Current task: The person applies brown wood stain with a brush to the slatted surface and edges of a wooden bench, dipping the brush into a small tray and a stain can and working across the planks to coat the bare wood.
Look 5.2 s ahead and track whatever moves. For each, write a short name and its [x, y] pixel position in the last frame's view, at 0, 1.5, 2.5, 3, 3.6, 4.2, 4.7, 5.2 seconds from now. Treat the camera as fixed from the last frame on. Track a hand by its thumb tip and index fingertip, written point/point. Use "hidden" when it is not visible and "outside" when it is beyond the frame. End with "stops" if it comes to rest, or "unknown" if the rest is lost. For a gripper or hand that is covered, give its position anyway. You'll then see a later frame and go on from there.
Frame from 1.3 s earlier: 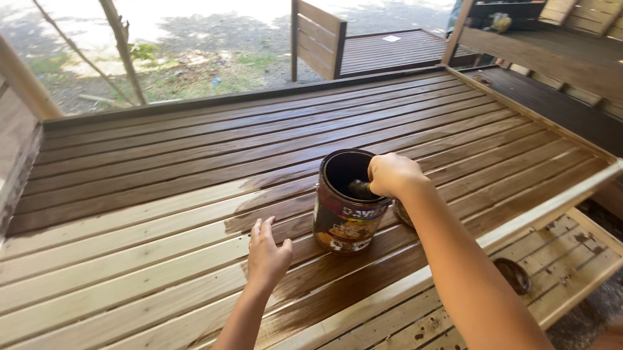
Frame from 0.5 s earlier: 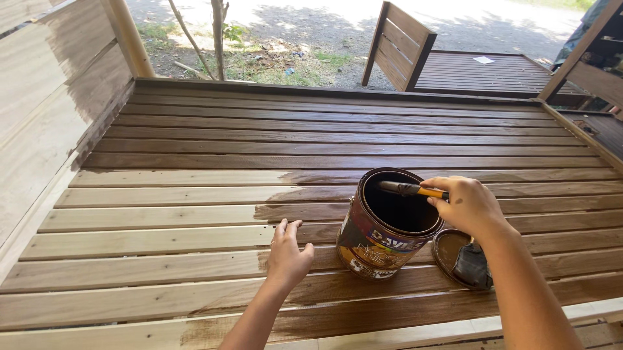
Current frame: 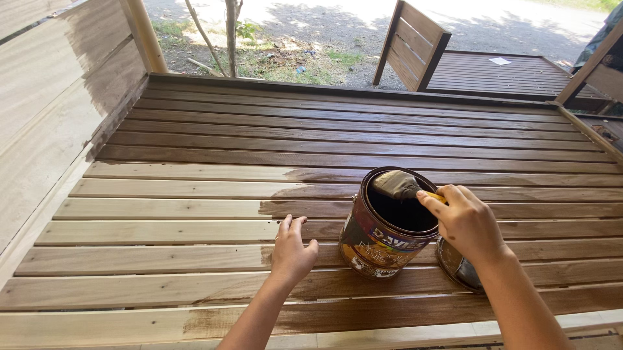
paintbrush with yellow and black handle: [411, 190] [196, 182] [133, 158] [118, 159] [108, 154] [101, 153] [80, 186] [43, 237]
left hand: [313, 244]/[302, 219] [148, 236]/[138, 217] [138, 210]/[116, 196] [137, 209]/[113, 197] [136, 210]/[113, 198] [136, 208]/[118, 198] [53, 277]/[41, 254] outside
right hand: [436, 200]/[416, 194] [207, 185]/[207, 187] [142, 149]/[146, 155] [130, 151]/[133, 158] [113, 150]/[112, 152] [106, 152]/[107, 151] [85, 185]/[85, 186] [47, 238]/[48, 239]

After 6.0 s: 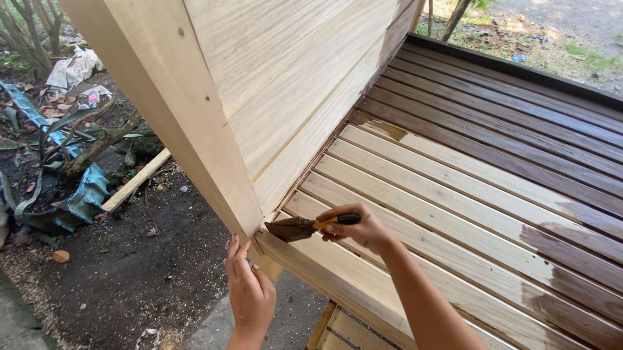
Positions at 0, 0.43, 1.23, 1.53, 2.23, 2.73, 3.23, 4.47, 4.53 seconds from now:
left hand: [255, 265]/[248, 245] [253, 265]/[246, 245] [266, 268]/[254, 247] [269, 263]/[256, 244] [266, 267]/[252, 246] [262, 269]/[248, 246] stops
right hand: [325, 226]/[317, 216] [325, 226]/[316, 212] [323, 236]/[325, 241] [309, 242]/[314, 243] [310, 239]/[312, 244] [312, 239]/[315, 239] [311, 237]/[314, 239] [314, 229]/[318, 234] [317, 231]/[320, 233]

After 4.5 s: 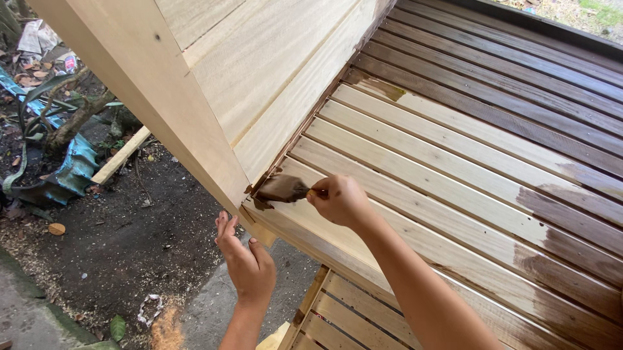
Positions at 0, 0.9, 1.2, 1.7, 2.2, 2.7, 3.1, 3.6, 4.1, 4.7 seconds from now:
paintbrush with yellow and black handle: [297, 191] [309, 206] [308, 207] [494, 316] [332, 222] outside outside [472, 305] outside [502, 327]
left hand: [251, 239]/[236, 217] [265, 238]/[251, 216] [281, 239]/[269, 214] [312, 210]/[308, 189] [301, 206]/[292, 182] [387, 240]/[383, 212] [375, 238]/[373, 212] [375, 237]/[374, 212] [375, 238]/[370, 208] [371, 235]/[366, 207]
right hand: [309, 198]/[313, 200] [321, 216]/[329, 223] [322, 220]/[332, 227] [512, 338]/[508, 324] [350, 232]/[356, 237] outside outside [489, 313]/[490, 323] outside [524, 337]/[525, 327]

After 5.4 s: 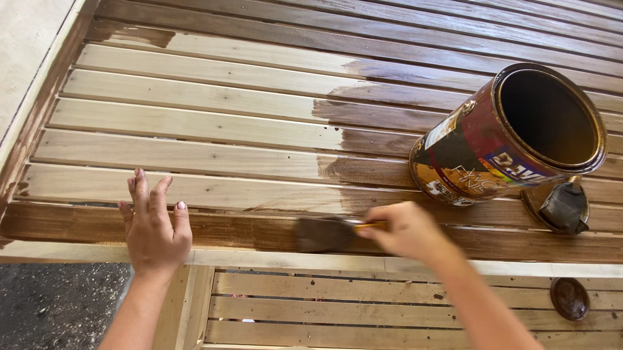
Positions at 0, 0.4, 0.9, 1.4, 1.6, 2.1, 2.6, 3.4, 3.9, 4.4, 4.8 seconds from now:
paintbrush with yellow and black handle: [348, 230] [397, 235] [229, 214] [271, 220] [283, 225] [74, 216] [195, 234] [53, 216] [87, 188] [97, 196] [158, 198]
left hand: [181, 204]/[167, 178] [182, 200]/[167, 174] [176, 203]/[166, 173] [69, 197]/[49, 173] [59, 193]/[44, 167] outside [35, 205]/[23, 181] [29, 223]/outside [14, 214]/outside [14, 210]/outside [29, 196]/outside
right hand: [367, 236]/[369, 231] [400, 238]/[410, 233] [238, 213]/[254, 214] [280, 226]/[291, 221] [291, 230]/[299, 224] [106, 220]/[114, 230] [213, 243]/[218, 232] [65, 224]/[89, 221] [110, 193]/[116, 185] [126, 210]/[117, 191] [200, 207]/[190, 200]

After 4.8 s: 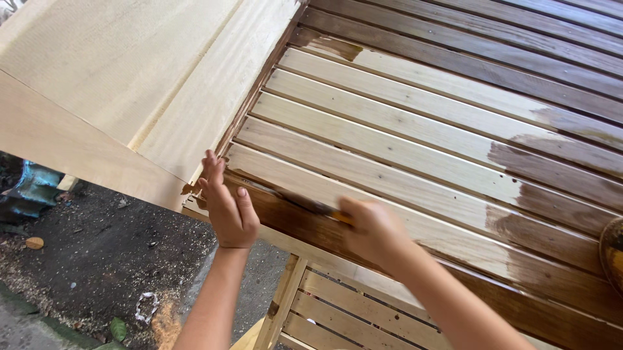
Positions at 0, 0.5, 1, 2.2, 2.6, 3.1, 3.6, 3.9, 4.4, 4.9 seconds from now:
paintbrush with yellow and black handle: [316, 208] [359, 230] [321, 214] [577, 312] outside [533, 282] [433, 239] [591, 314] [421, 240] [594, 340]
left hand: [238, 185]/[219, 157] [261, 198]/[247, 169] [265, 208]/[247, 176] [346, 218]/[336, 189] [349, 220]/[345, 196] [349, 219]/[345, 195] [347, 218]/[342, 191] [348, 217]/[342, 192] [346, 218]/[339, 190] [344, 216]/[338, 191]
right hand: [351, 229]/[344, 219] [387, 256]/[377, 239] [349, 234]/[340, 220] [597, 335]/[609, 327] outside [546, 299]/[549, 291] [448, 254]/[442, 259] [603, 332]/[605, 327] [434, 253]/[429, 256] outside

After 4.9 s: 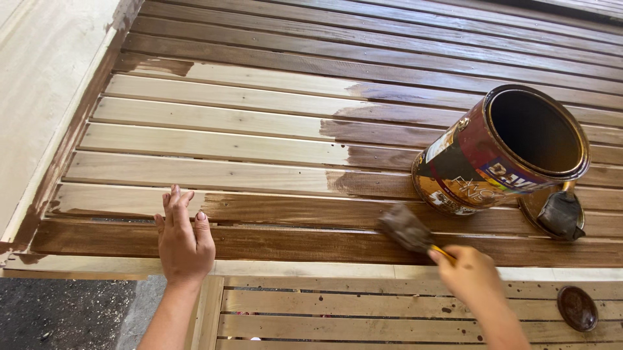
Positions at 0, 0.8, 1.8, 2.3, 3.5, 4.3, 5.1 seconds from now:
paintbrush with yellow and black handle: [424, 243] [118, 203] [211, 188] [144, 186] [112, 168] [83, 192] [102, 171]
left hand: [200, 212]/[190, 191] [77, 244]/[53, 214] [94, 212]/[58, 191] [84, 218]/[38, 204] [74, 221]/[22, 211] [72, 224]/[18, 215] [43, 254]/outside
right hand: [430, 251]/[442, 253] [128, 214]/[144, 216] [228, 198]/[227, 191] [157, 197]/[156, 195] [129, 179]/[132, 182] [100, 205]/[108, 204] [114, 181]/[119, 184]

